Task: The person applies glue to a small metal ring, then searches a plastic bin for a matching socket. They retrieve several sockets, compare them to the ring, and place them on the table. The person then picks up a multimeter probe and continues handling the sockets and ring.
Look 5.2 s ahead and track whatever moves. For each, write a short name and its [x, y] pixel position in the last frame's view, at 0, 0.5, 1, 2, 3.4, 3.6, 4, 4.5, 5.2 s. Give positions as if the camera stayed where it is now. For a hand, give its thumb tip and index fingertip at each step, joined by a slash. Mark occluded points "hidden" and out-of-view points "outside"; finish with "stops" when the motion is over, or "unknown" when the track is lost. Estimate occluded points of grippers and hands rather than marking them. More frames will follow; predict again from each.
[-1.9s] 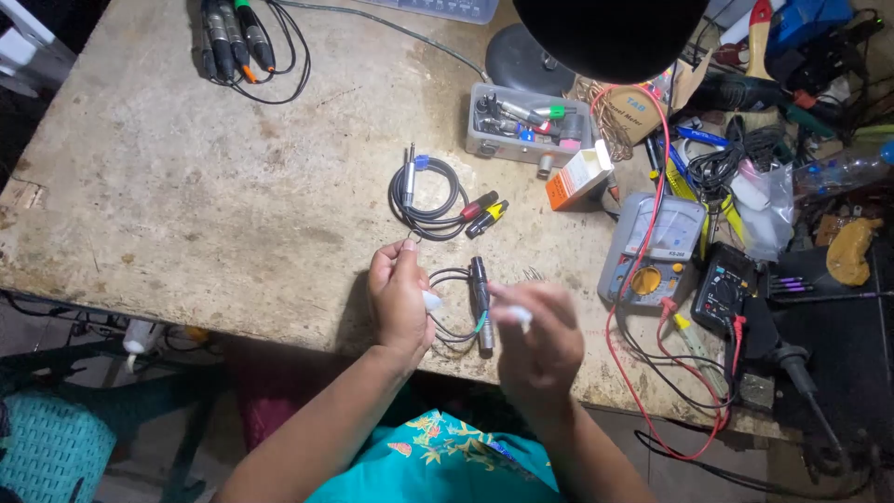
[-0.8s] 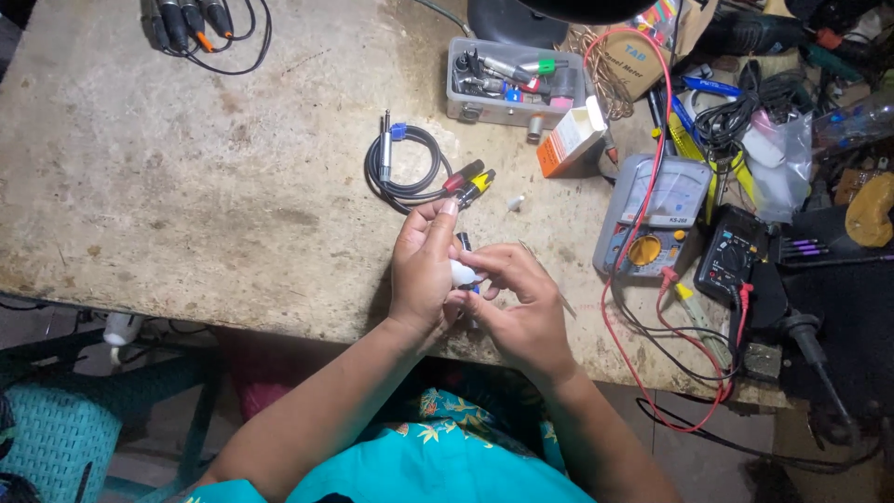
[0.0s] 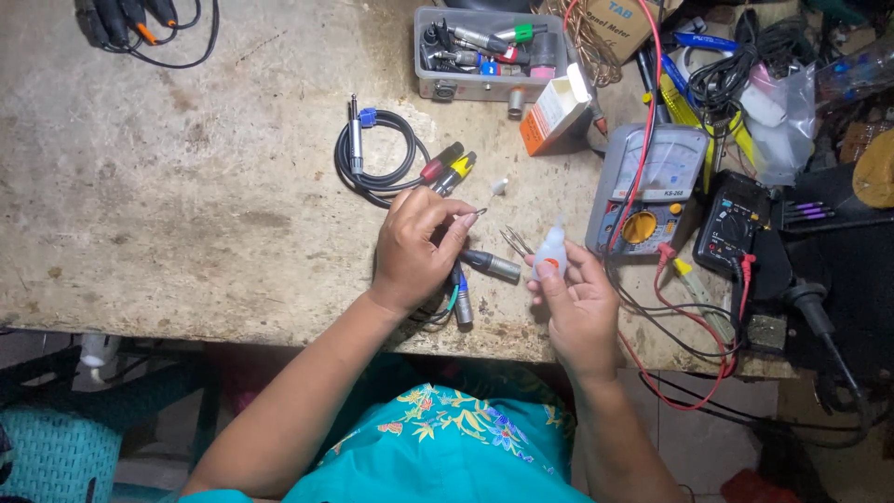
small white glue bottle: [550, 254] [533, 240] [521, 240] [519, 243] [517, 242] [518, 242] [524, 241] [528, 239] [549, 248]
small dark metal ring: [481, 211] [480, 214] [477, 214] [480, 218] [479, 220] [478, 220] [476, 220] [474, 221] [486, 240]
left hand: [472, 217]/[469, 210] [471, 218]/[469, 214] [471, 217]/[467, 216] [470, 222]/[466, 222] [469, 223]/[467, 223] [469, 223]/[465, 222] [466, 222]/[464, 222] [464, 226]/[461, 224] [476, 241]/[472, 238]
right hand: [542, 268]/[550, 244] [518, 247]/[525, 231] [515, 247]/[521, 232] [511, 248]/[521, 232] [510, 248]/[519, 231] [512, 249]/[520, 233] [514, 246]/[524, 230] [516, 243]/[524, 229] [519, 251]/[525, 246]

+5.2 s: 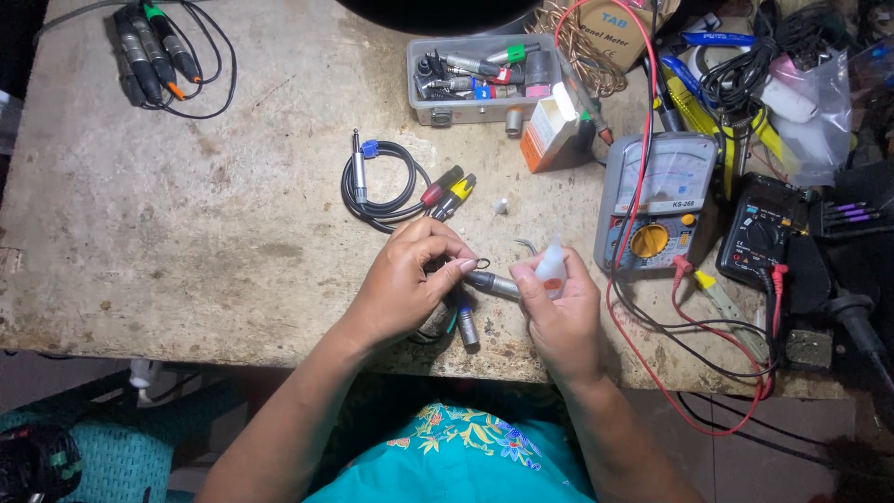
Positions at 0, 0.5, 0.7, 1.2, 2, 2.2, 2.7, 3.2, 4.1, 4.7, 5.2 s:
small white glue bottle: [550, 267] [562, 296] [559, 295] [557, 294] [552, 299] [552, 298] [549, 251] [478, 235] [472, 239] stops
small white bottle cap: [501, 205] [501, 205] [501, 205] [501, 205] [501, 205] [501, 205] [501, 205] [501, 205] [506, 196] [481, 226] [480, 227]
small dark metal ring: [482, 263] [491, 272] [491, 271] [486, 270] [481, 274] [474, 271] [402, 240] [395, 237] stops
left hand: [472, 264]/[468, 262] [480, 273]/[478, 271] [479, 272]/[477, 270] [482, 281]/[479, 248] [473, 287]/[469, 240] [468, 284]/[465, 242] [400, 247]/[384, 219] [394, 246]/[378, 220] stops
right hand: [520, 271]/[525, 266] [494, 280]/[532, 299] [494, 277]/[532, 296] [494, 273]/[528, 292] [485, 281]/[519, 297] [487, 282]/[522, 298] [545, 265]/[534, 245] [472, 245]/[490, 228] [503, 200]/[501, 187] [476, 231]/[476, 220] [477, 231]/[475, 221]

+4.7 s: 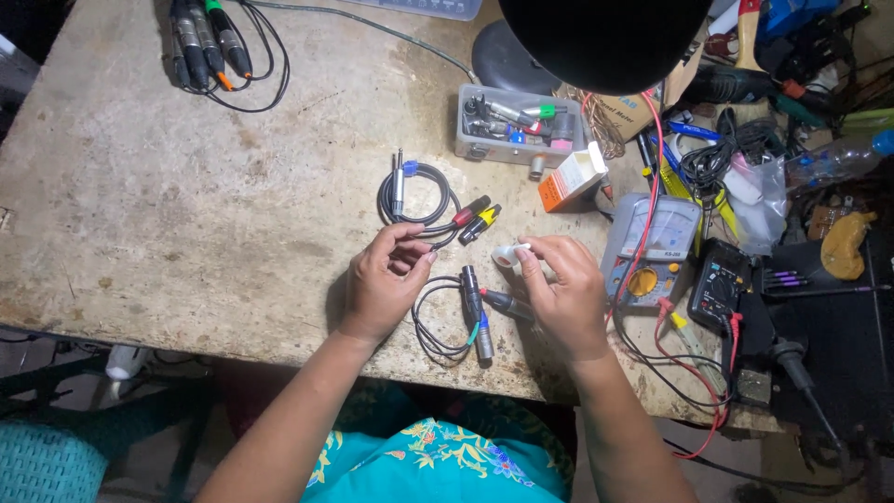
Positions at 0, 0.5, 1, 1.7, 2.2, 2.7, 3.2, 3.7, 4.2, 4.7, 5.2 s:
small white glue bottle: [506, 257] [504, 257] [506, 183] [506, 161] stops
small dark metal ring: [434, 247] [432, 249] [432, 247] [432, 249] [431, 250] [431, 251] [429, 253] [376, 245] [223, 247] [220, 250] [209, 248]
short XLR splitter cable with blue and green bands: [467, 314] [467, 314] [467, 314] [467, 314] [467, 314] [467, 314] [461, 323] [455, 319] [444, 325] [409, 321] [409, 321]
left hand: [432, 257]/[422, 232] [429, 258]/[420, 234] [427, 258]/[418, 232] [429, 259]/[420, 232] [428, 259]/[420, 232] [430, 259]/[419, 232] [426, 260]/[421, 235] [378, 253]/[361, 231] [225, 258]/[197, 239] [224, 264]/[189, 246] [211, 261]/[183, 249]
right hand: [519, 251]/[518, 241] [519, 251]/[515, 242] [514, 174]/[520, 170] [516, 155]/[522, 130] [509, 304]/[515, 281] [464, 362]/[510, 314] [484, 348]/[503, 314] [450, 339]/[475, 291] [459, 330]/[457, 289] [362, 271]/[345, 227] [172, 99]/[232, 68]

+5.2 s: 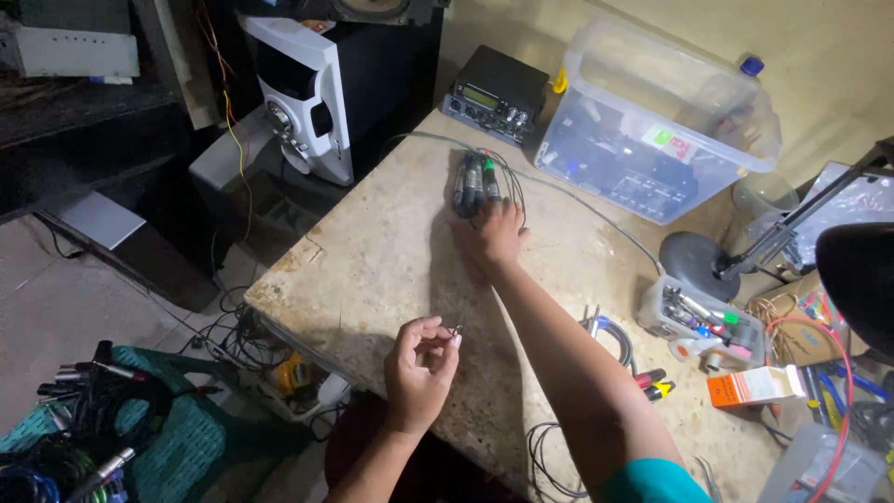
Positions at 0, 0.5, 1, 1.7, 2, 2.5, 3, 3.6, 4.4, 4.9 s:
short XLR splitter cable with blue and green bands: [555, 458] [555, 458] [555, 458] [555, 458] [555, 458] [555, 458] [555, 458] [580, 460] [559, 453] [497, 352]
bundle of XLR adapter cables with green and orange bands: [483, 187] [474, 183] [456, 239] [453, 239] [454, 255] stops
left hand: [453, 340]/[440, 324] [453, 340]/[440, 326] [451, 341]/[436, 324] [450, 342]/[434, 326] [451, 341]/[435, 324] [426, 336]/[419, 322] [448, 338]/[435, 324] [463, 345]/[448, 330] [465, 347]/[453, 331] [455, 340]/[438, 322]
right hand: [450, 214]/[486, 205] [469, 218]/[486, 190] [492, 288]/[487, 251] [492, 257]/[494, 238] [468, 312]/[476, 291] outside/[600, 478] outside outside [565, 485]/[587, 447] [508, 377]/[520, 351]

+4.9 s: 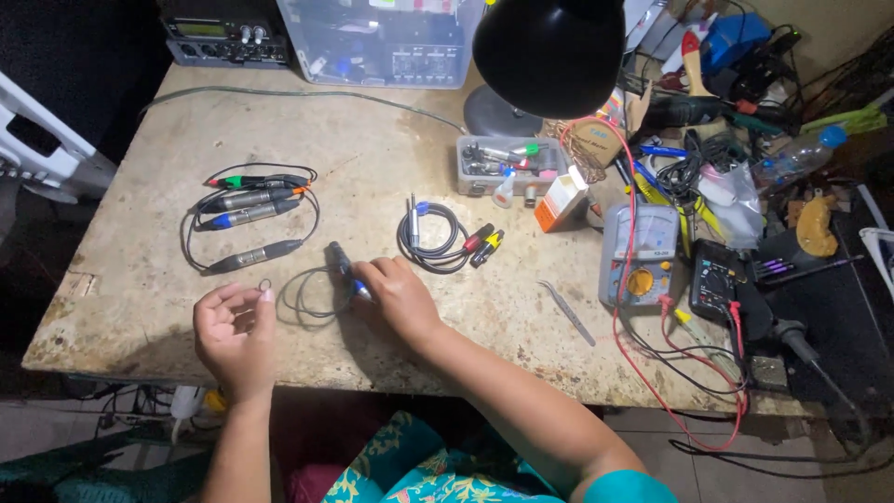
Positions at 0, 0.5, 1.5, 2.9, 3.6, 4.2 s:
small white glue bottle: [504, 190] [504, 190] [504, 190] [504, 190] [502, 193] [347, 108]
coiled audio cable with red and yellow plugs: [440, 236] [437, 232] [372, 250] stops
orange and white carton: [560, 200] [560, 200] [560, 200] [330, 159] [348, 144] [348, 144]
right hand: [359, 300]/[356, 271] [407, 257]/[404, 238] [400, 268]/[407, 247] [338, 173]/[336, 145] [505, 189]/[506, 191] [338, 96]/[350, 98]

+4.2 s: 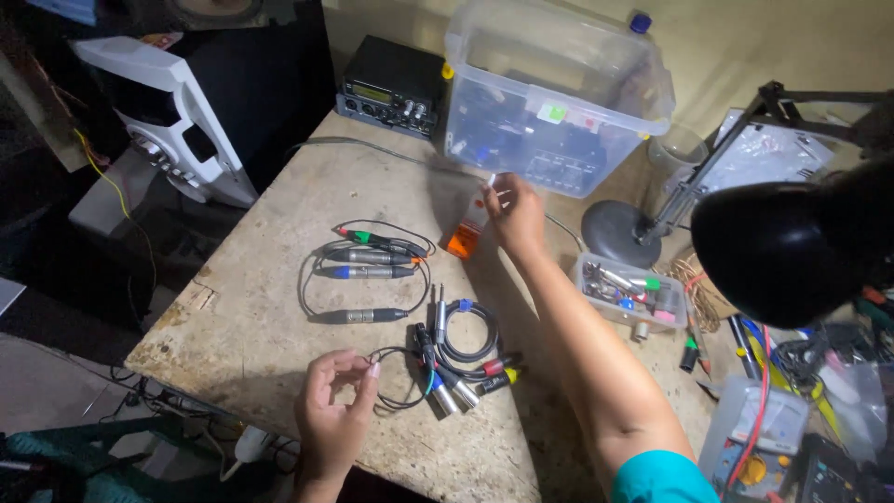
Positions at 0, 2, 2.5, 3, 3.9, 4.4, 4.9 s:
small white glue bottle: [483, 196] [436, 190] [436, 190] [436, 190] [436, 190] hidden hidden
small dark metal ring: [374, 358] [300, 213] [348, 138] [355, 149] [352, 161] stops
coiled black cable: hidden hidden [495, 108] [491, 99] [591, 116] [599, 118] [599, 118]
left hand: [373, 373]/[357, 356] [302, 226]/[272, 212] [341, 147]/[341, 137] [350, 154]/[353, 152] [353, 167]/[348, 163] [348, 172]/[341, 170] [351, 169]/[343, 163]

